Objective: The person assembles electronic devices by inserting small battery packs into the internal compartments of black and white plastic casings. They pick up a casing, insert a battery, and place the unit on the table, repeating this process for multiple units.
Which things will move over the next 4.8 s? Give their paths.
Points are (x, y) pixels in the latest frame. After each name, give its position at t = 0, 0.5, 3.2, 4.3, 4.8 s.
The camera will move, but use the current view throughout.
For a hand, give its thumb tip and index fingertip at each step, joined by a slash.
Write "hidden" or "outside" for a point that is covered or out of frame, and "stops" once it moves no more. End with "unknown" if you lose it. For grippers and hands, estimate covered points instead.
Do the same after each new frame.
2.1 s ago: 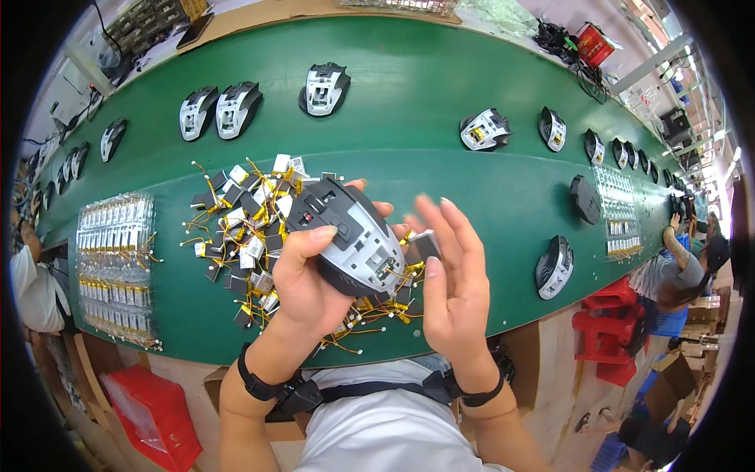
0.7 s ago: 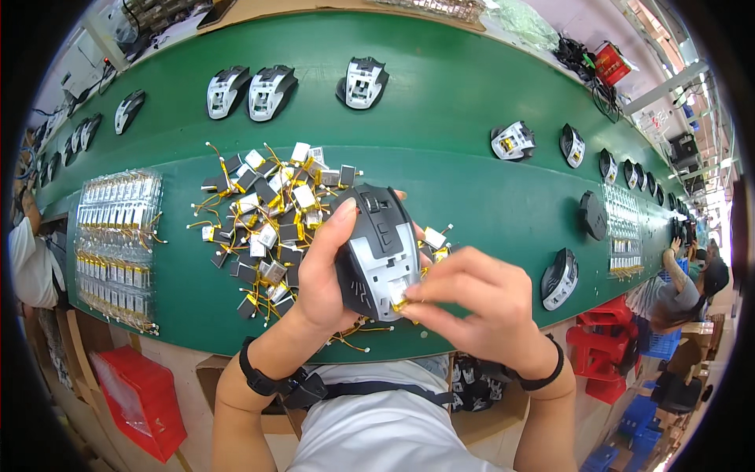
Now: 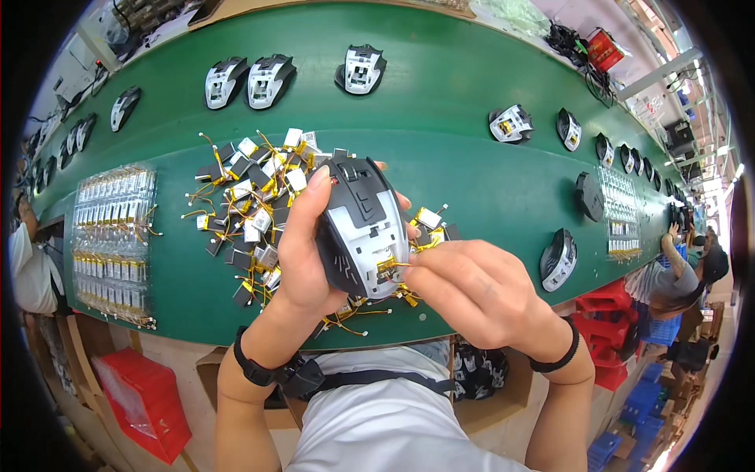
black and white mouse casing: (361, 228) (322, 208) (500, 112) stops
black and white mouse casing: (361, 70) (361, 70) (164, 114) (219, 154) (330, 181)
small battery pack with wires: (386, 267) (352, 237) hidden hidden hidden
left hand: (304, 172)/(381, 164) (258, 177)/(329, 150) (131, 124)/(157, 101) (176, 133)/(242, 90) (253, 151)/(319, 96)
right hand: (425, 287)/(420, 272) (375, 278)/(362, 257) unknown

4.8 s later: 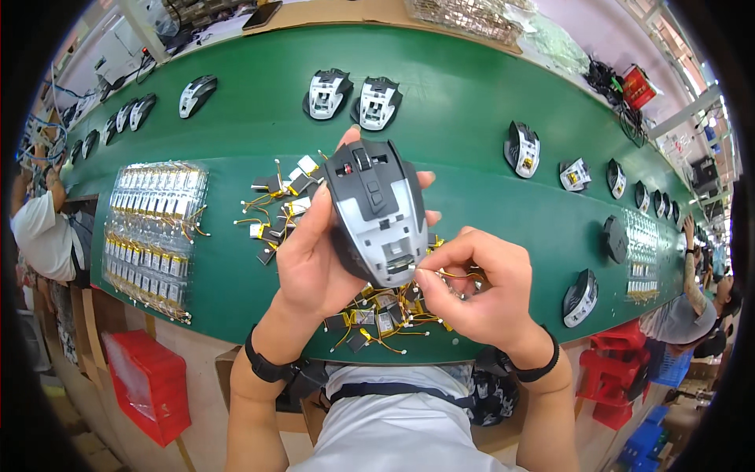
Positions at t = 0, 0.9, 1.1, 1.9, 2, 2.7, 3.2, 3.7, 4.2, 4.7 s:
black and white mouse casing: (375, 212) (377, 238) (370, 235) (385, 238) (385, 237) (368, 233) (362, 228) (366, 230) (376, 237) (373, 231)
small battery pack with wires: (470, 283) hidden hidden (451, 311) (459, 293) (390, 278) (378, 275) (384, 276) (389, 279) (385, 266)
left hand: (310, 178)/(369, 134) (325, 201)/(380, 176) (319, 202)/(372, 178) (338, 207)/(392, 179) (341, 205)/(390, 176) (330, 202)/(378, 184) (317, 198)/(384, 189) (318, 202)/(378, 177) (329, 205)/(392, 190) (333, 201)/(387, 187)
right hand: (423, 275)/(430, 268) (416, 292)/(418, 278) (406, 295)/(404, 287) (450, 332)/(456, 311) (456, 311)/(454, 279) (382, 291)/(391, 242) (381, 300)/(389, 282) (390, 294)/(398, 288) (403, 308)/(398, 291) (406, 295)/(409, 278)

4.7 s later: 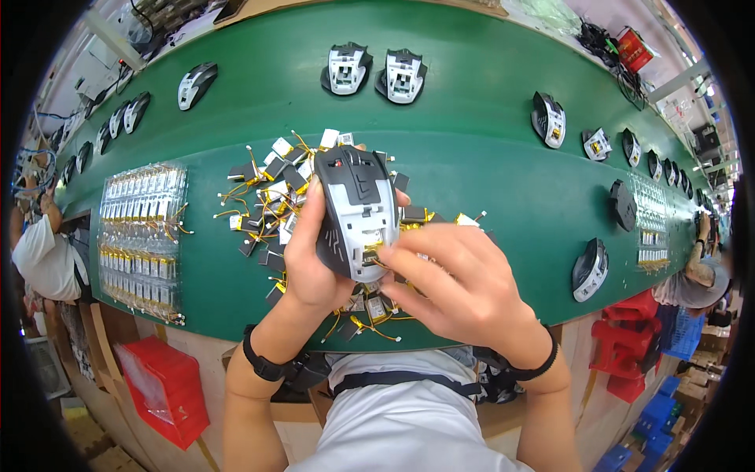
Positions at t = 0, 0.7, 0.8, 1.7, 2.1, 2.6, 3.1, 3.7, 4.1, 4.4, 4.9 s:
black and white mouse casing: (356, 212) (323, 208) (322, 204) (366, 202) (504, 102) (530, 106) stops
black and white mouse casing: (401, 76) (401, 76) (401, 76) (401, 76) (401, 76) (396, 72) (434, 59) (331, 172) (343, 190) (373, 203) (362, 202)
small battery pack with wires: (372, 251) (348, 237) (344, 231) (339, 229) (473, 114) hidden hidden hidden hidden hidden hidden
left hand: (308, 182)/(370, 160) (259, 202)/(329, 159) (262, 195)/(331, 158) (283, 153)/(354, 130) (486, 84)/(471, 75) (425, 65)/(391, 37) (451, 83)/(436, 32) (327, 177)/(360, 140) (305, 174)/(372, 143) (359, 218)/(382, 168) (370, 237)/(399, 163)
right hand: (399, 284)/(400, 265) (354, 280)/(354, 256) (369, 279)/(355, 252) (452, 255)/(451, 229) (392, 236)/(392, 209) (402, 196)/(407, 176) (456, 183)/(462, 160) (457, 221)/(444, 212) (460, 233)/(447, 217) (458, 233)/(444, 221) (446, 231)/(435, 225)

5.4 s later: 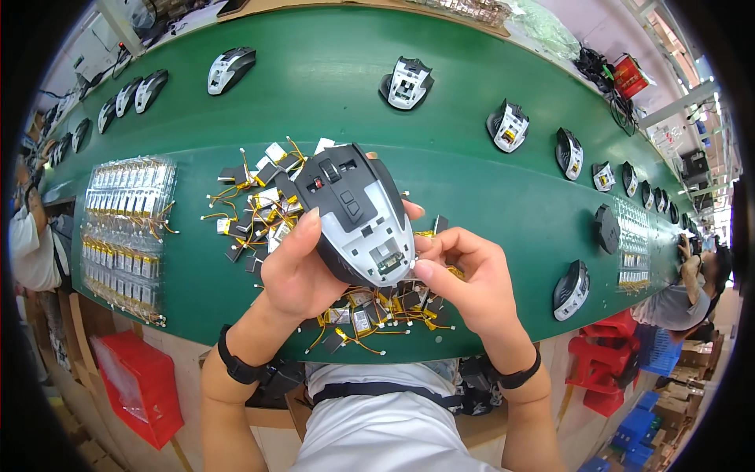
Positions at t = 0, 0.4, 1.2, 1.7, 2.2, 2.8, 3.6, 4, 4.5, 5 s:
black and white mouse casing: (354, 215) (354, 223) (324, 248) (319, 245) (323, 228) (341, 237) (347, 216) (339, 212) (315, 208) (310, 219)
small battery pack with wires: hidden (466, 272) hidden hidden (455, 291) (458, 280) (461, 265) (396, 289) (356, 270) (361, 271)
left hand: (310, 198)/(374, 163) (304, 205)/(375, 164) (329, 200)/(391, 198) (325, 206)/(386, 207) (323, 227)/(368, 161) (346, 305)/(342, 164) (322, 233)/(373, 179) (314, 222)/(370, 183) (310, 212)/(361, 191) (310, 211)/(368, 203)
right hand: (418, 269)/(418, 257) (429, 268)/(430, 261) (415, 293)/(407, 271) (398, 296)/(396, 285) (406, 288)/(417, 259) (378, 288)/(362, 245) (440, 274)/(457, 232) (402, 303)/(399, 282) (371, 274)/(368, 247) (380, 293)/(369, 276)

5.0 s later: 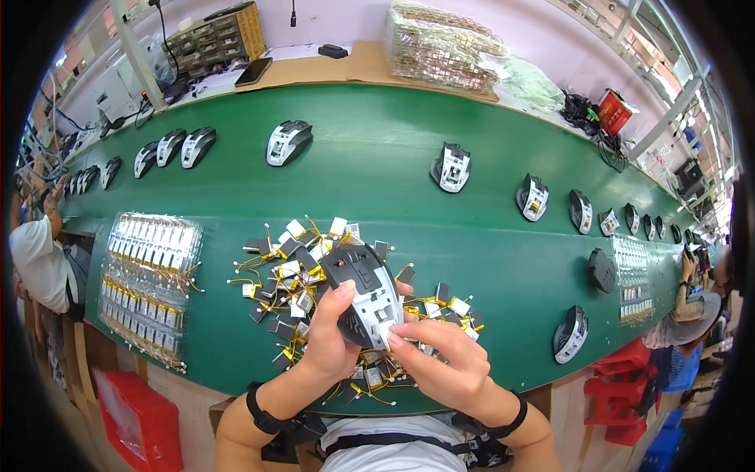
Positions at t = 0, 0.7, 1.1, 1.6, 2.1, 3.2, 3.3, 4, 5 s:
black and white mouse casing: (363, 295) (384, 306) (381, 305) (345, 284) (357, 297) (510, 187) (511, 190) (523, 200) (523, 200)
black and white mouse casing: (451, 168) (451, 168) (451, 168) (451, 168) (451, 168) (451, 168) (451, 168) (415, 179) (211, 240)
small battery pack with wires: (387, 334) (397, 340) (395, 342) (360, 319) (373, 319) hidden hidden hidden hidden
left hand: (344, 283)/(391, 275) (368, 307)/(401, 290) (361, 303)/(399, 286) (308, 296)/(348, 254) (323, 278)/(375, 269) outside/(526, 470) outside/(502, 471) (308, 226)/(319, 205) (239, 212)/(274, 185)
right hand: (403, 352)/(395, 337) (394, 345)/(409, 335) (418, 358)/(415, 348) (370, 346)/(372, 330) (391, 359)/(385, 341) (516, 191)/(519, 199) (523, 188)/(536, 186) (416, 182)/(423, 148) outside

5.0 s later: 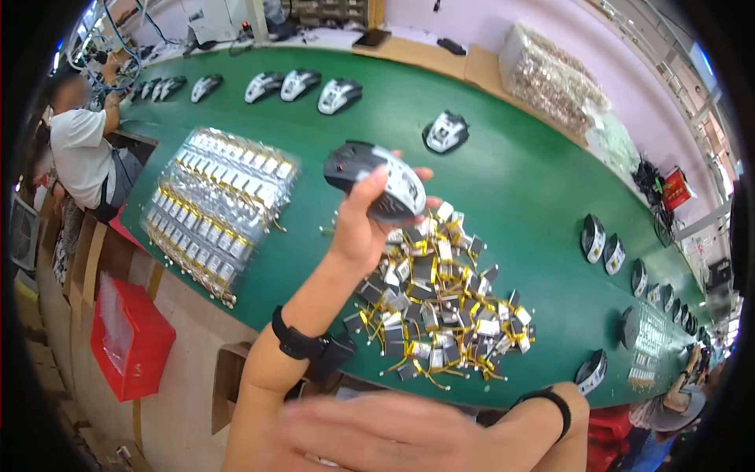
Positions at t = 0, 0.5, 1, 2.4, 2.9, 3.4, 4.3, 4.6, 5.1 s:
black and white mouse casing: (376, 181) (383, 179) (336, 166) (436, 234) (467, 246) (477, 256) (474, 246) (469, 244) (453, 221)
left hand: (376, 165)/(404, 152) (386, 170)/(406, 157) (330, 150)/(351, 146) (391, 195)/(435, 173) (446, 316)/(427, 182) (455, 323)/(427, 214) (440, 308)/(429, 185) (434, 300)/(441, 185) (430, 232)/(427, 160)
right hand: outside (297, 449)/(289, 423) (432, 180)/(444, 181) (457, 276)/(465, 271) (467, 263)/(482, 260) (462, 261)/(479, 262) (462, 250)/(463, 252) (456, 256)/(452, 257) (479, 262)/(473, 248)

